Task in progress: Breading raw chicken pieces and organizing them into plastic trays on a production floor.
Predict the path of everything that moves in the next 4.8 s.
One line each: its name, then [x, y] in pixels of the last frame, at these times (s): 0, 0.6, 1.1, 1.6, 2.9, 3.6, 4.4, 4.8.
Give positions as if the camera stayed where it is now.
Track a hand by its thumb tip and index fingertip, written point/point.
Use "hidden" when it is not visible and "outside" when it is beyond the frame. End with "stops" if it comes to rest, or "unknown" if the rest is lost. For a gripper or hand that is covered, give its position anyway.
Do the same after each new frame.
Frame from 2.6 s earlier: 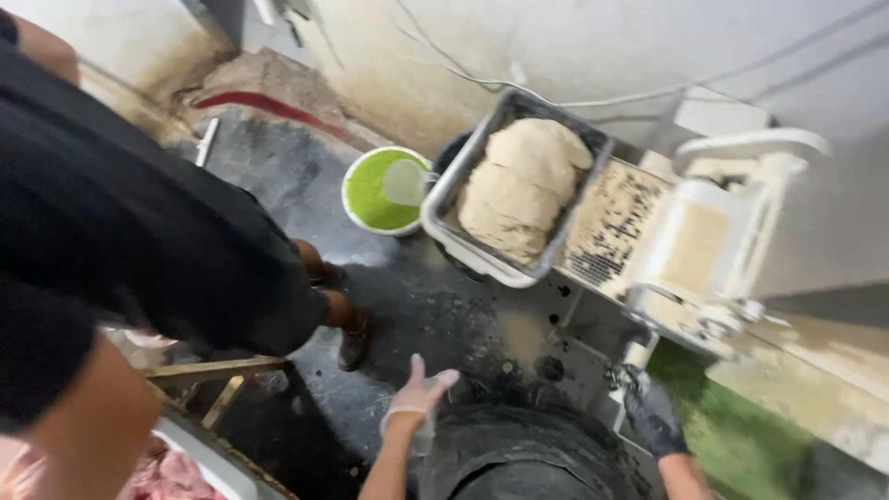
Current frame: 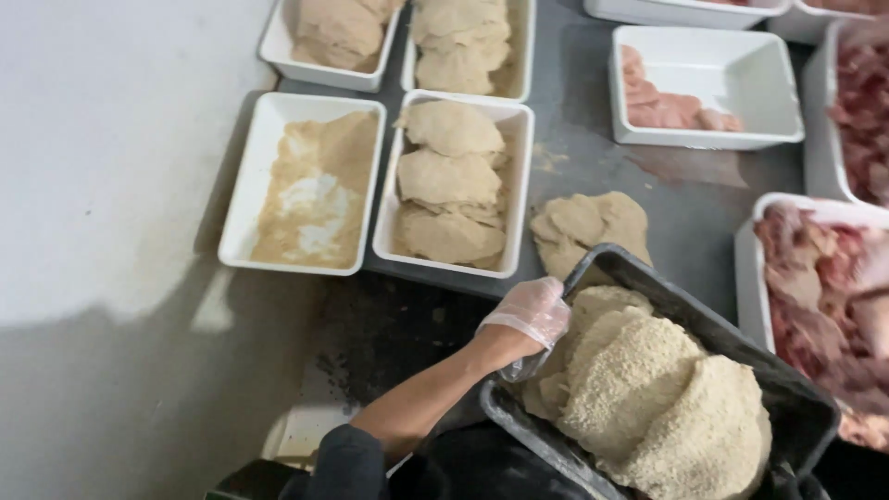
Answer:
black plastic tray of breaded cutlets: [660, 396] [507, 274] [367, 157] [344, 80] [333, 80] stops
breaded chicken cutlet: [450, 128] [450, 128] [450, 128] [450, 128] [450, 128] [450, 128] [467, 140] [477, 85]
left hand: [562, 317]/[548, 325] [378, 253]/[363, 260] [257, 75]/[257, 80] outside/[229, 10] [465, 173]/[450, 145] [332, 166]/[380, 156] [300, 155]/[328, 156] [338, 160]/[362, 162]

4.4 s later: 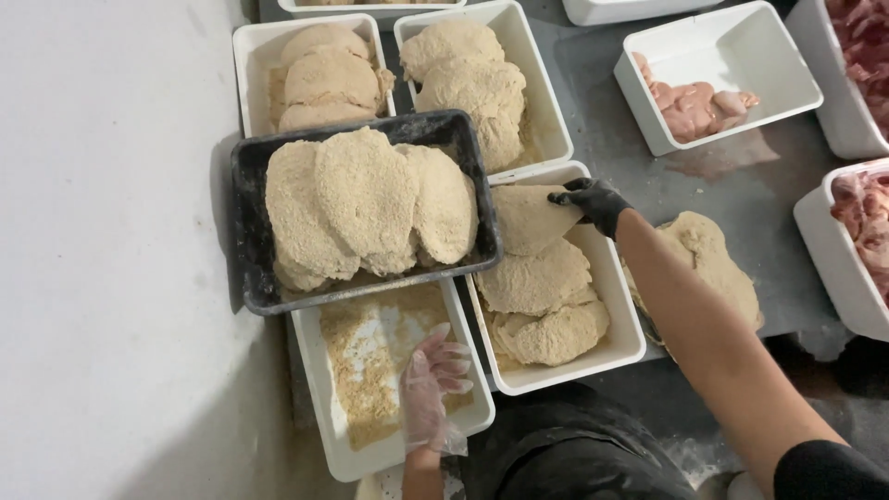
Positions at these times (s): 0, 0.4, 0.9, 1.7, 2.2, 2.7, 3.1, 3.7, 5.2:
breaded chicken cutlet: [531, 217] [575, 184] [716, 250] [665, 250] [673, 245] stops
breaded chicken cutlet: hidden [528, 215] [528, 215] [528, 215] [506, 212] [514, 207] [669, 237] [821, 302] [755, 312]
left hand: [423, 349]/[446, 330] [468, 335]/[483, 318] [698, 275]/[663, 244] [725, 282]/[668, 255] [570, 354]/[549, 338] [509, 335]/[509, 325] [569, 312]/[559, 305] [726, 331]/[706, 278] [667, 346]/[656, 317]
right hand: [551, 198]/[557, 188] [600, 195]/[605, 147] [799, 230]/[794, 196] [702, 234]/[700, 196] [530, 209]/[537, 185] [531, 208]/[537, 190] [690, 245]/[682, 226] outside [670, 321]/[669, 284]

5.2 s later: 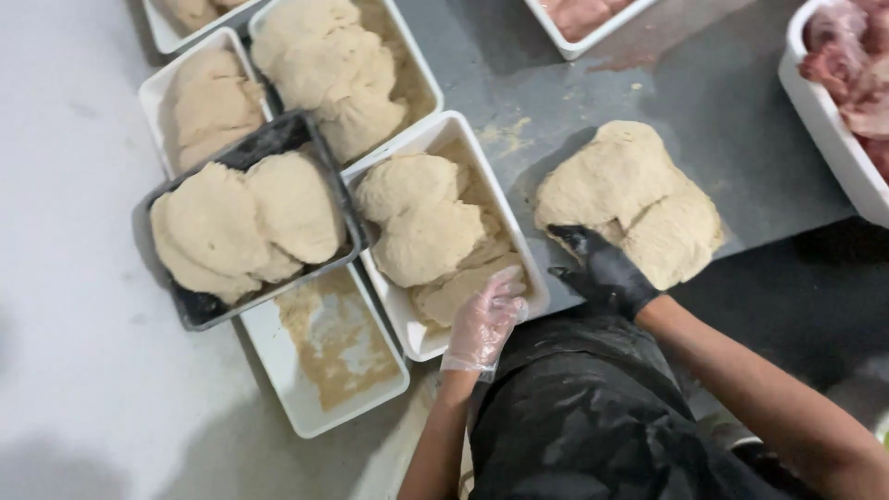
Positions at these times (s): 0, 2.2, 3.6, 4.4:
breaded chicken cutlet: hidden [473, 243] [588, 205] [588, 205]
breaded chicken cutlet: hidden hidden [392, 190] [364, 210]
right hand: [551, 271]/[554, 227] [508, 240]/[497, 215] [502, 252]/[505, 214] [404, 197]/[427, 162]

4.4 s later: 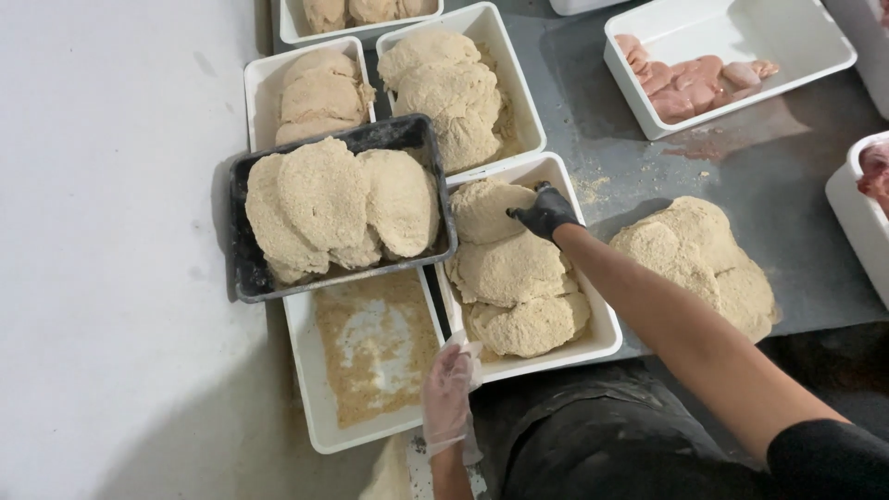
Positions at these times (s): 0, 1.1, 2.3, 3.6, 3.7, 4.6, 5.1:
breaded chicken cutlet: [492, 210] [538, 188] [766, 267] [739, 287] stops
breaded chicken cutlet: [511, 269] [511, 269] [511, 269] [497, 266] [494, 272] [652, 264] [656, 241]
left hand: [466, 358]/[464, 346] [488, 313]/[474, 294] [732, 244]/[711, 205] [457, 360]/[453, 347] [460, 357]/[455, 344] [633, 263]/[622, 259] [661, 255]/[612, 225]
right hand: [509, 213]/[532, 189] [546, 208]/[528, 182] [769, 311]/[797, 290] [522, 260]/[518, 236] [519, 266]/[514, 240] [699, 262]/[707, 230] [679, 246]/[678, 217]

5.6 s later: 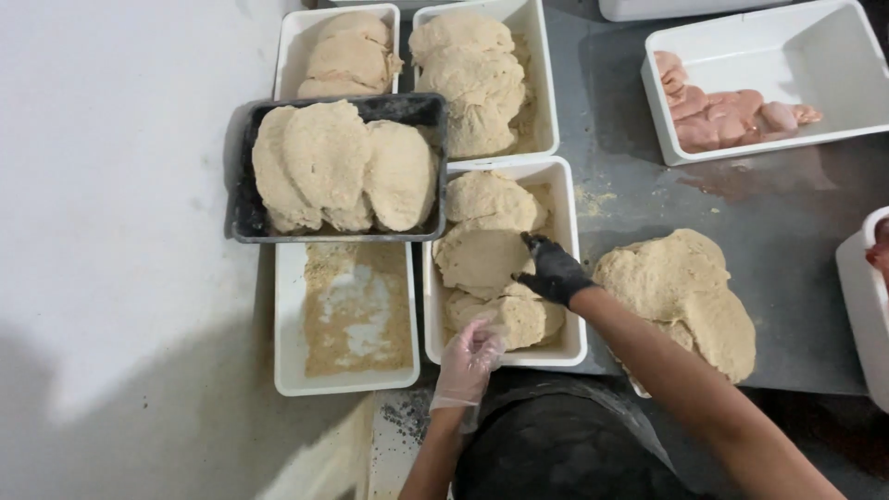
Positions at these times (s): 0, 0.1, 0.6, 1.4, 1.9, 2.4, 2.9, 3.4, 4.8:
breaded chicken cutlet: [486, 258] [482, 256] [492, 257] [610, 253] [691, 342] stops
breaded chicken cutlet: hidden hidden hidden [478, 258] [478, 258] [478, 258] [487, 257] [491, 259] [668, 318]
left hand: [502, 340]/[492, 317] [475, 340]/[468, 323] [436, 331]/[434, 314] [562, 275]/[550, 233] [666, 308]/[673, 303] [524, 278]/[515, 251] [431, 340]/[422, 325] [408, 329]/[402, 313] [626, 296]/[622, 284]
right hand: [518, 274]/[523, 236] [514, 260]/[524, 227] [527, 248]/[535, 234] [664, 270]/[695, 240] [682, 384]/[697, 374] [620, 322]/[629, 305] [517, 247]/[527, 226] [525, 250]/[534, 233] [740, 317]/[760, 300]

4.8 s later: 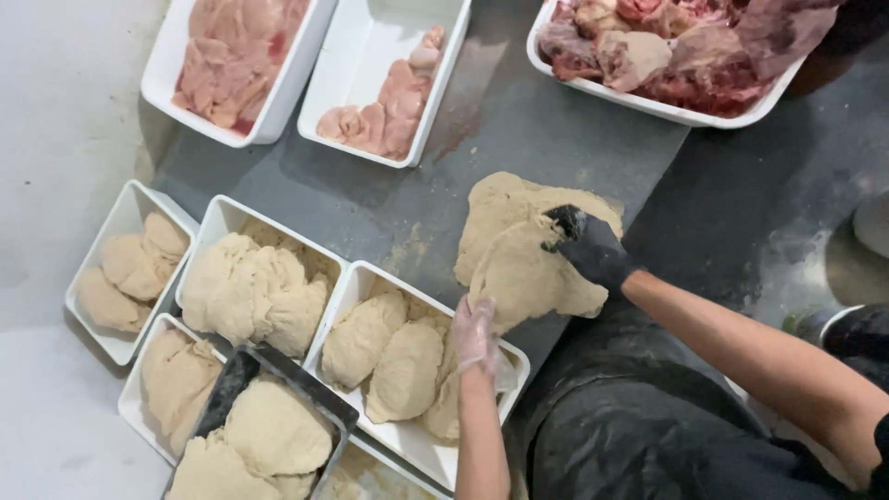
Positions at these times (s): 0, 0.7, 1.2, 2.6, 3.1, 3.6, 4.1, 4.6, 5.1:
breaded chicken cutlet: [528, 275] [486, 236] [496, 235] stops
small breaded chicken piece: hidden hidden hidden [504, 310] [614, 244] [578, 230] [564, 229] [581, 215] [581, 215]
left hand: [489, 300]/[481, 291] [464, 292]/[439, 286] [464, 415]/[451, 399] [448, 434]/[448, 412] [514, 373]/[506, 350] [523, 370]/[514, 352] [510, 369]/[501, 348] [483, 417]/[460, 394] [444, 491]/[435, 472]
right hand: [543, 242]/[540, 214] [486, 238]/[471, 199] [406, 355]/[384, 323] [515, 300]/[490, 291] [590, 212]/[572, 221] [542, 207]/[518, 215] [565, 224]/[575, 191] [506, 285]/[492, 244] [417, 348]/[408, 331]

